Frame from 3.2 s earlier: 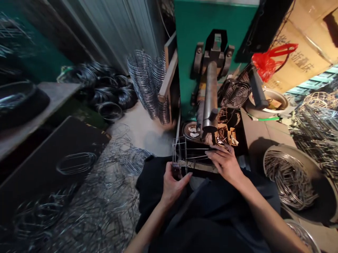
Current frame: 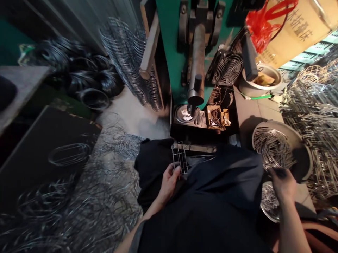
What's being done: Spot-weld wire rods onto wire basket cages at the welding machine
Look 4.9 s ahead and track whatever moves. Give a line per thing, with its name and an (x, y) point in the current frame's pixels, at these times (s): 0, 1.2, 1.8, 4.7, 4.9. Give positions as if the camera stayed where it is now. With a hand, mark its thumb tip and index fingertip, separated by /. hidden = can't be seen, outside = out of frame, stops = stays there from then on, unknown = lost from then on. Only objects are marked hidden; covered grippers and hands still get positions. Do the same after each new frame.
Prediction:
wire basket cage: (181, 159) (178, 128) (175, 124) hidden hidden
left hand: (180, 166)/(180, 162) (170, 130)/(169, 135) (166, 126)/(166, 131) unknown

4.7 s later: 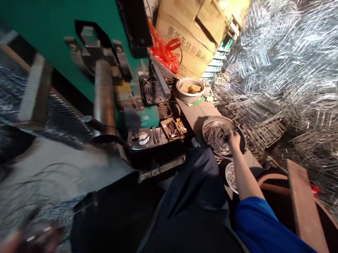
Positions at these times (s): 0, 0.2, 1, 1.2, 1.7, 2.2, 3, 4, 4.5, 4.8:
wire basket cage: hidden (117, 184) (108, 183) (114, 180) (117, 166) (116, 159) (118, 153) (122, 158) (125, 151) (122, 159)
U-shaped wire rod: hidden (223, 133) (148, 162) (149, 162) (142, 157) (140, 149) (142, 145) hidden hidden hidden

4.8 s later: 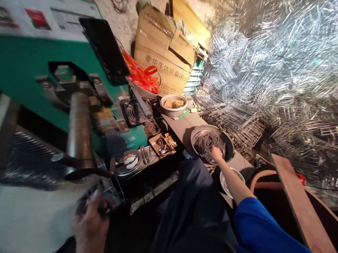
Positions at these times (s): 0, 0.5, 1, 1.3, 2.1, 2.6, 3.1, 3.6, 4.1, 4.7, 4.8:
wire basket cage: (103, 193) (100, 209) (102, 211) (103, 203) (107, 194) (109, 193) (120, 245) (118, 221) (112, 196) stops
U-shaped wire rod: hidden (188, 148) (136, 181) (132, 179) (130, 172) (134, 173) hidden hidden hidden hidden hidden
left hand: (106, 189)/(98, 194) (102, 221)/(99, 211) (95, 222)/(96, 211) (96, 216)/(97, 207) (97, 205)/(98, 197) (96, 204)/(97, 199) outside/(87, 247) (99, 247)/(106, 232) (94, 214)/(94, 203) (97, 207)/(95, 197) (97, 206)/(95, 197)
right hand: (210, 151)/(211, 149) (194, 136)/(192, 139) (148, 164)/(159, 168) (136, 168)/(154, 167) (134, 160)/(151, 159) (137, 158)/(152, 158) (159, 190)/(154, 180) (153, 185)/(158, 182) (140, 160)/(152, 162) (139, 158)/(150, 158) (139, 157)/(150, 157)

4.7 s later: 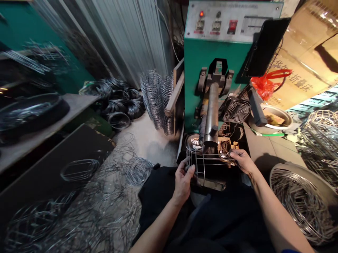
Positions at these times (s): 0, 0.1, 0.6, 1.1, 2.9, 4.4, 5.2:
wire basket cage: (199, 163) (199, 163) (200, 159) (201, 163) (213, 224) (206, 218) (209, 212)
left hand: (195, 166)/(190, 157) (196, 166)/(190, 156) (196, 162)/(191, 156) (196, 163)/(192, 156) (186, 218)/(186, 230) (195, 169)/(198, 167) (194, 158)/(196, 158)
right hand: (228, 153)/(232, 159) (229, 153)/(232, 159) (229, 150)/(236, 156) (229, 157)/(231, 164) (231, 185)/(232, 191) (215, 172)/(213, 166) (215, 160)/(213, 162)

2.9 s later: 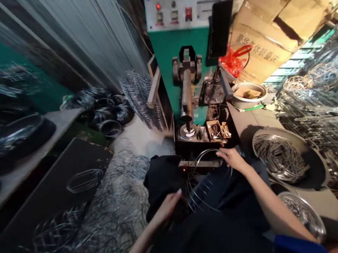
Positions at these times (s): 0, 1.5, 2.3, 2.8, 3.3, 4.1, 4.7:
wire basket cage: (206, 183) (200, 181) (200, 174) (200, 172) (200, 174) (201, 178) (202, 162)
left hand: (183, 183)/(186, 192) (185, 147)/(188, 145) (181, 137)/(184, 137) (182, 135)/(183, 136) (181, 135)/(183, 138) (182, 140)/(182, 142) (194, 172)/(188, 166)
right hand: (216, 151)/(219, 157) (203, 145)/(201, 142) (198, 134)/(197, 137) (197, 132)/(197, 135) (197, 132)/(197, 135) (203, 137)/(204, 143) (255, 165)/(254, 158)

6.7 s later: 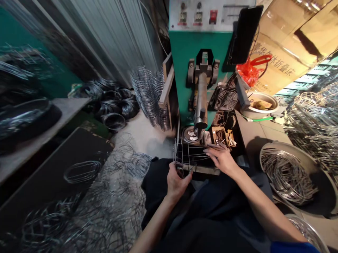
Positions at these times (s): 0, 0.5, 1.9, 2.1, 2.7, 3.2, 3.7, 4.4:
wire basket cage: (189, 156) (185, 151) (182, 142) (192, 172) (192, 167) (191, 172) (190, 160) (186, 154)
short wire rod: (207, 148) (203, 142) (210, 139) hidden hidden hidden hidden hidden
short wire rod: hidden hidden hidden hidden hidden hidden (294, 207) (205, 146)
left hand: (191, 171)/(180, 166) (188, 165)/(177, 160) (184, 157)/(173, 151) (183, 174)/(176, 169) (200, 194)/(187, 177) (195, 186)/(182, 174) (192, 174)/(181, 164) (186, 169)/(177, 169)
right hand: (208, 154)/(203, 152) (204, 148)/(199, 146) (216, 140)/(214, 139) (228, 153)/(226, 153) unknown

